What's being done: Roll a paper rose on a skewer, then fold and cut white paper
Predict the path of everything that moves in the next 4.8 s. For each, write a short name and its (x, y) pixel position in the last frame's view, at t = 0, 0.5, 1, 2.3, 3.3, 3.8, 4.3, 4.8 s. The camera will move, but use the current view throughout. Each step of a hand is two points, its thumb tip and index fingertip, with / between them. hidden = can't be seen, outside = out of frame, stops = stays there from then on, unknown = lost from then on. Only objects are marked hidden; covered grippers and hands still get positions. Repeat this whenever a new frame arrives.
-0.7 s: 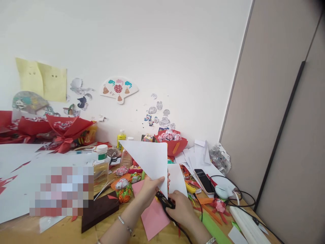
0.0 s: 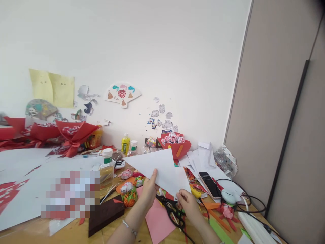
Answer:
white paper sheet: (157, 169) (159, 170) (159, 171) (165, 168) (167, 187) (171, 203) (177, 223) (174, 200)
left hand: (158, 170)/(157, 165) (130, 160)/(140, 154) (125, 161)/(136, 154) (150, 168)/(154, 165) (156, 181)/(157, 173) (155, 214)/(170, 202) (179, 204)/(179, 206) (170, 181)/(173, 185)
right hand: (176, 192)/(180, 202) (180, 191)/(184, 200) (180, 190)/(185, 199) (187, 185)/(182, 184) (189, 184)/(188, 184) unknown

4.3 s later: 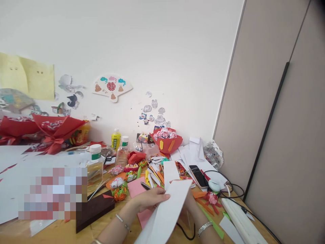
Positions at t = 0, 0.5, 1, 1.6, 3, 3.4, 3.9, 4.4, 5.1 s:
white paper sheet: (167, 213) (164, 193) (162, 195) (165, 203) (168, 210) (170, 210) (170, 212) (170, 210) (173, 205)
left hand: (169, 196)/(169, 197) (160, 175)/(164, 179) (163, 177)/(165, 179) (165, 180)/(166, 186) (164, 177)/(164, 179) (165, 177)/(164, 181) (162, 174)/(159, 182) (160, 173)/(159, 180) (167, 179)/(159, 187)
right hand: (173, 184)/(172, 183) (182, 173)/(177, 177) (157, 203)/(153, 188) (172, 183)/(170, 178) (173, 179)/(173, 185) (173, 179)/(172, 183) (174, 179)/(172, 182) (173, 179)/(171, 182) (178, 176)/(175, 177)

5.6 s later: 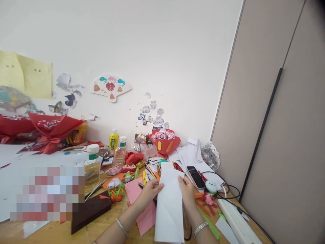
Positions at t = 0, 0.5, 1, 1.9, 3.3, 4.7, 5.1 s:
white paper sheet: (170, 206) (170, 205) (166, 186) (159, 171) (163, 168) (159, 176) (157, 178)
left hand: (166, 184)/(161, 189) (169, 192)/(166, 194) (164, 183)/(162, 183) (161, 180)/(158, 181) (162, 179)/(160, 186) (152, 171)/(154, 178) (149, 169)/(151, 174)
right hand: (178, 175)/(176, 176) (182, 175)/(179, 176) (175, 178)/(170, 178) (169, 184)/(168, 184) (171, 183)/(170, 178) (169, 188)/(168, 186) (168, 191)/(167, 187)

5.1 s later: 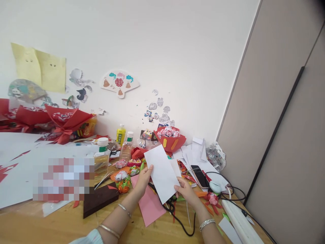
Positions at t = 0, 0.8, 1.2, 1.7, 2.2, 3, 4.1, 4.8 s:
white paper sheet: (162, 174) (161, 176) (161, 176) (163, 172) (163, 174) (161, 175) (160, 177) (167, 165)
left hand: (155, 164)/(156, 169) (145, 160)/(147, 162) (147, 160)/(148, 161) (160, 170)/(158, 169) (155, 165)/(155, 166) (150, 163)/(150, 164) (147, 160)/(147, 164) (169, 181)/(166, 183)
right hand: (173, 186)/(171, 183) (173, 187)/(171, 184) (174, 187)/(171, 184) (175, 184)/(172, 180) (174, 186)/(171, 179) (173, 188)/(170, 182) (173, 188)/(170, 183) (177, 178)/(175, 175)

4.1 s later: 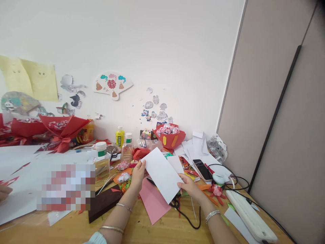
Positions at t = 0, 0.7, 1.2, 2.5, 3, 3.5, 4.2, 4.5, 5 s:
white paper sheet: (162, 175) (168, 163) (169, 159) (163, 166) (160, 171) (158, 174) (158, 175) (157, 174) (160, 169)
left hand: (148, 160)/(149, 163) (171, 179)/(169, 180) (169, 176)/(166, 178) (157, 164)/(158, 173) (149, 161)/(152, 165) (143, 159)/(145, 161) (139, 159)/(141, 162) (138, 158)/(140, 163) (140, 157)/(143, 161)
right hand: (176, 184)/(173, 179) (179, 174)/(178, 171) (179, 173)/(177, 176) (176, 178)/(178, 186) (174, 180)/(177, 188) (173, 183)/(177, 190) (174, 182)/(177, 190) (173, 182)/(177, 189) (175, 179)/(177, 187)

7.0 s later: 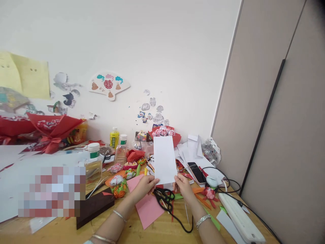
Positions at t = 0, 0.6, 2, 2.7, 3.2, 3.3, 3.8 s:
white paper sheet: (165, 160) (149, 164) (165, 203) (164, 203) (164, 205) stops
left hand: (160, 179)/(153, 189) (159, 174)/(156, 163) (161, 177)/(158, 179) (161, 176)/(156, 180) (158, 172)/(153, 179) stops
right hand: (173, 175)/(173, 184) (166, 187)/(161, 178) (169, 179)/(167, 179) (170, 180)/(167, 180) (169, 182)/(167, 181) (168, 181)/(166, 181) (170, 179)/(167, 179)

